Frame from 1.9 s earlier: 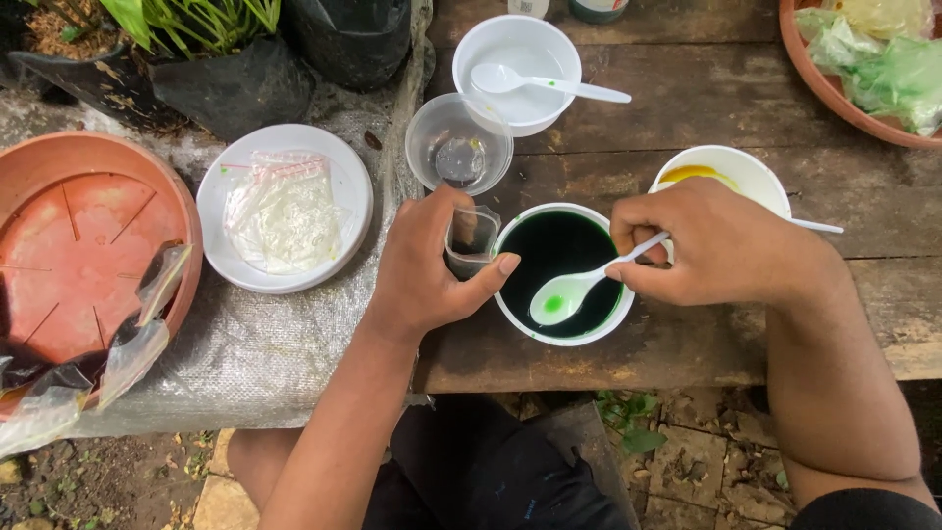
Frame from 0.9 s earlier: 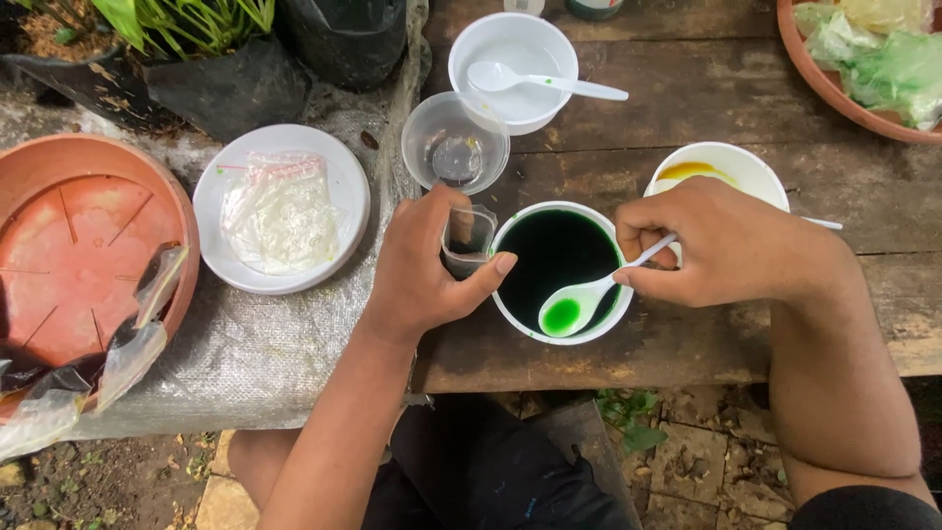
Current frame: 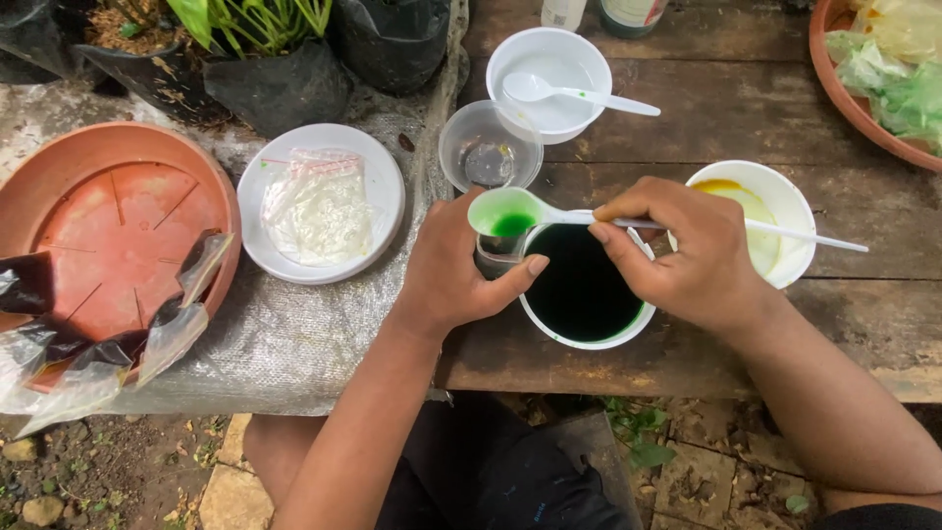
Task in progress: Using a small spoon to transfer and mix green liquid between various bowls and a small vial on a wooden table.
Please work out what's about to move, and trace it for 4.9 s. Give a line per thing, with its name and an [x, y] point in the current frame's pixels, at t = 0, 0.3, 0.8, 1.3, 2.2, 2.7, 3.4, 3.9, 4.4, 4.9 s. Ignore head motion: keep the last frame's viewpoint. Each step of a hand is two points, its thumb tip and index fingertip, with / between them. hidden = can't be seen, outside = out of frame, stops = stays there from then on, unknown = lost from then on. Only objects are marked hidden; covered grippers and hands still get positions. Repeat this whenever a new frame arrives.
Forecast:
white plastic spoon with green stain: [567, 216] [553, 225] [621, 223] [643, 285] [639, 285] [635, 292] [637, 298] [585, 340] [638, 290] [641, 299]
small clear plastic pouch: [499, 253] [497, 244] [479, 249] [464, 293] [477, 296] [483, 305] [489, 307] [489, 322] [490, 309] [491, 308]
left hand: [543, 258]/[520, 222] [543, 265]/[505, 230] [528, 270]/[491, 227] [511, 305]/[477, 275] [524, 316]/[481, 277] [527, 322]/[488, 286] [534, 333]/[489, 288] stops
right hand: [595, 223]/[601, 222] [587, 230]/[592, 223] [662, 257]/[660, 244] [684, 306]/[673, 283] [677, 308]/[666, 284] [676, 311]/[667, 292] [694, 321]/[678, 305] [634, 369]/[619, 354] [691, 314]/[677, 299] [699, 294]/[676, 290]

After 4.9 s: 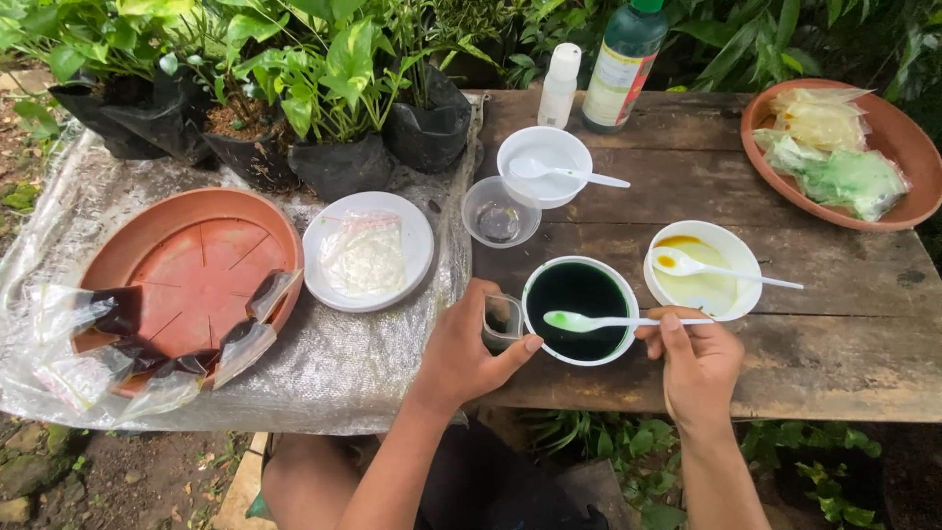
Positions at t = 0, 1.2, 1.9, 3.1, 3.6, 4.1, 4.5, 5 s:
white plastic spoon with green stain: [624, 321] [625, 308] [625, 312] [576, 331] [617, 307] [621, 315] [617, 314] [616, 308]
right hand: [669, 314]/[651, 313] [666, 311]/[651, 306] [667, 312]/[652, 307] [615, 355]/[602, 340] [662, 321]/[646, 311] [671, 308]/[648, 309] [661, 305]/[641, 308] [656, 306]/[638, 304]

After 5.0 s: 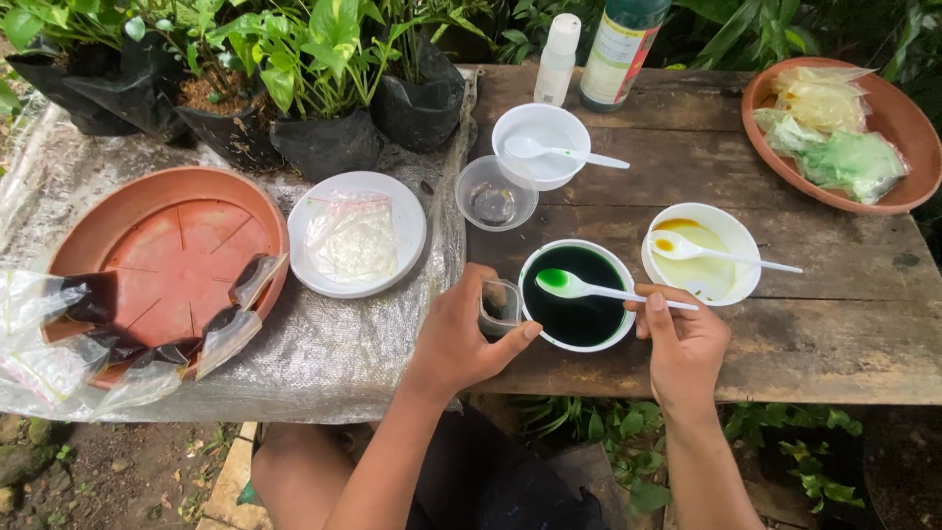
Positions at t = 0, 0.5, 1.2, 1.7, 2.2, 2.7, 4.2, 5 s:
white plastic spoon with green stain: [614, 293] [617, 290] [618, 289] [621, 297] [581, 320] [564, 336] [622, 301] [618, 296]
small clear plastic pouch: [499, 305] [500, 306] [500, 306] [499, 306] [496, 311] [498, 310] [478, 305] [490, 315]
left hand: [534, 328]/[497, 297] [536, 330]/[497, 296] [536, 328]/[497, 297] [538, 326]/[496, 294] [535, 325]/[498, 297] [536, 326]/[497, 290] [510, 306]/[480, 293] [525, 323]/[492, 303]
right hand: [656, 291]/[637, 289] [660, 294]/[642, 285] [662, 292]/[644, 284] [668, 314]/[651, 299] [617, 351]/[611, 335] [606, 363]/[589, 354] [668, 298]/[644, 293] [662, 301]/[641, 290]

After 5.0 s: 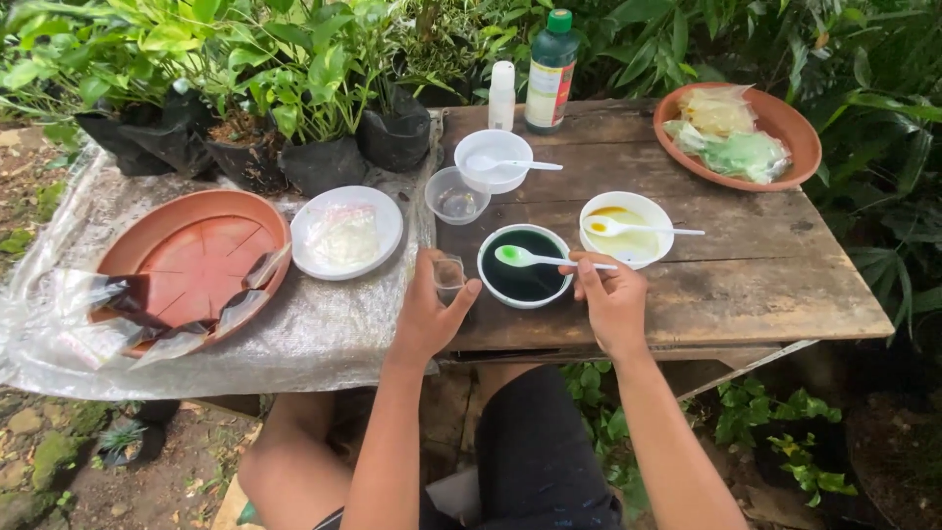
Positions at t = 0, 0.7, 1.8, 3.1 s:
white plastic spoon with green stain: [553, 261] [555, 255] [556, 252] [516, 276]
right hand: [586, 259]/[571, 254] [584, 261]/[570, 253] [582, 256]/[571, 253] [546, 286]/[536, 281]

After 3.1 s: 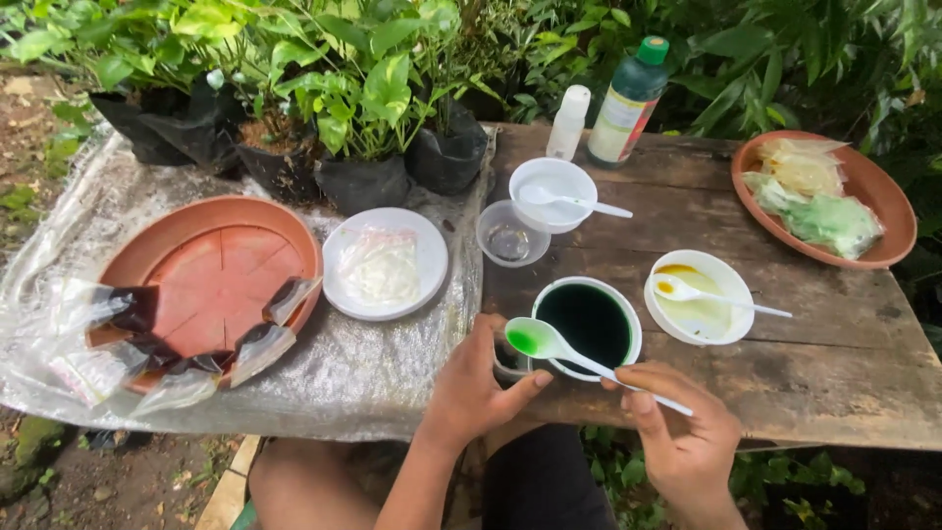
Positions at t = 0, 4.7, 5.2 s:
white plastic spoon with green stain: [592, 365] [596, 331] [596, 331]
small clear plastic pouch: [509, 358] [495, 344] [493, 342]
left hand: [546, 373]/[507, 338] [533, 356]/[498, 338] [530, 352]/[495, 336]

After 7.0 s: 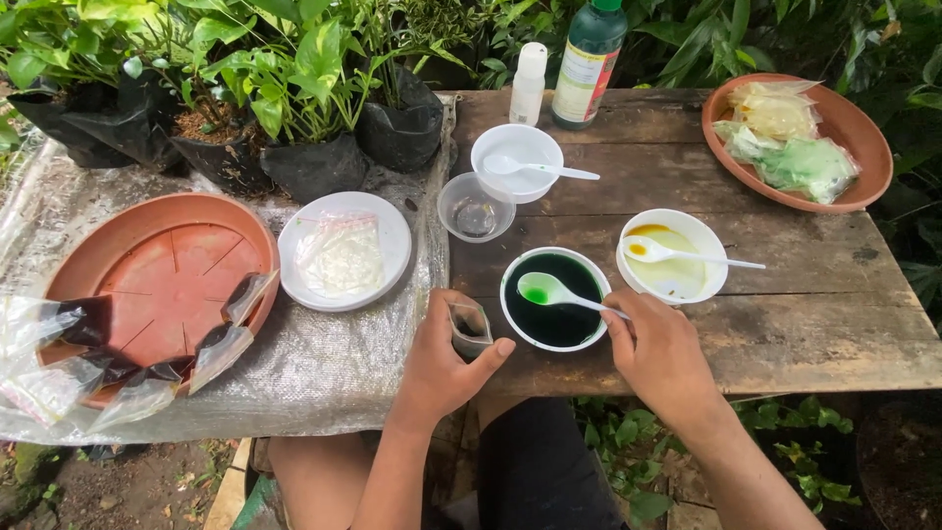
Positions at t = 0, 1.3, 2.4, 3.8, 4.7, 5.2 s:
white plastic spoon with green stain: [578, 300] [585, 294] [515, 330] [596, 313] stops
right hand: [604, 312]/[602, 309] [615, 305]/[610, 310] [571, 350]/[555, 328] [636, 313]/[627, 312] [625, 313]/[618, 309] [632, 309]/[624, 303]

